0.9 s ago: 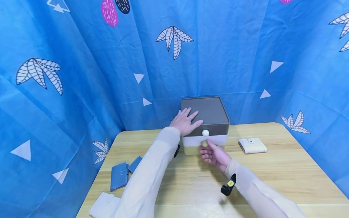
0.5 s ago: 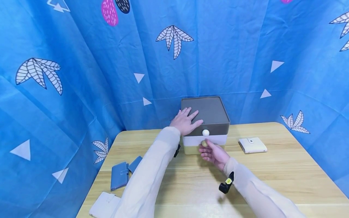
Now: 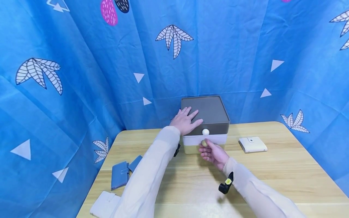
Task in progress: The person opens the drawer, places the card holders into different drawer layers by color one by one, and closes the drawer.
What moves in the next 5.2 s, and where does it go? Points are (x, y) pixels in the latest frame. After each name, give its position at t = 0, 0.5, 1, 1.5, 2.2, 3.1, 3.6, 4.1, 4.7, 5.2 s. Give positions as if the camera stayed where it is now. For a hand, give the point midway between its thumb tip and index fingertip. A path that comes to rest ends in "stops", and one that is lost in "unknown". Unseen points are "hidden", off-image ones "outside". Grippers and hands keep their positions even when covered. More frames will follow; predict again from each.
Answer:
white drawer with yellow-green knob: (204, 140) (205, 142) (206, 144) (207, 147) (208, 151) stops
right hand: (200, 143) (200, 146) (201, 151) (202, 158) (204, 166) (204, 171) (204, 171) (211, 176) (237, 166) (257, 143)

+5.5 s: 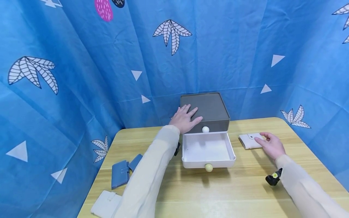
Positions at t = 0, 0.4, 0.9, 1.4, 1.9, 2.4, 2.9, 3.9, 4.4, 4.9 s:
right hand: (257, 135) (251, 137) (253, 139) (251, 142) (251, 145) (256, 141) (253, 143) (245, 144) stops

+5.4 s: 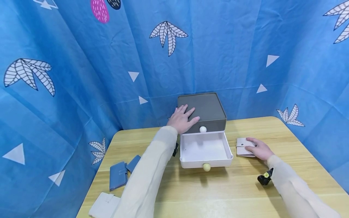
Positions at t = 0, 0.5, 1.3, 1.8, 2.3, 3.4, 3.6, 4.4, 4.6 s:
white snap card holder: (246, 147) (246, 147) (246, 148) (247, 149) (248, 149) (243, 137) (242, 135) (239, 135) (237, 136)
right hand: (244, 142) (246, 144) (245, 145) (246, 145) (247, 145) (244, 135) (243, 133) (240, 134) (238, 135)

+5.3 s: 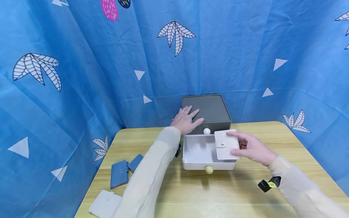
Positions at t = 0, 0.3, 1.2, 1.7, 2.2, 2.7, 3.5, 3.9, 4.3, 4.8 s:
white snap card holder: (227, 145) (222, 146) (214, 148) (208, 150) (202, 150) (195, 152) stops
right hand: (228, 143) (221, 144) (213, 146) (206, 146) (199, 149) (192, 150) (195, 153) stops

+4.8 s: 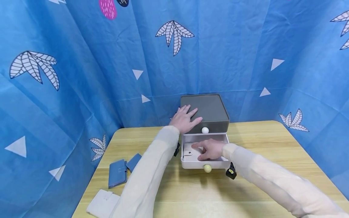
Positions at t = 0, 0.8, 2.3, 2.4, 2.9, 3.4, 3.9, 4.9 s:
right hand: (193, 153) (205, 131) (211, 106) stops

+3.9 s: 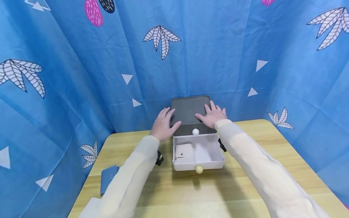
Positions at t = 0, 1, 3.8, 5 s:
white snap card holder: (91, 209) hidden (128, 206) (158, 191)
left hand: (175, 116) (138, 157) (126, 208) (156, 187)

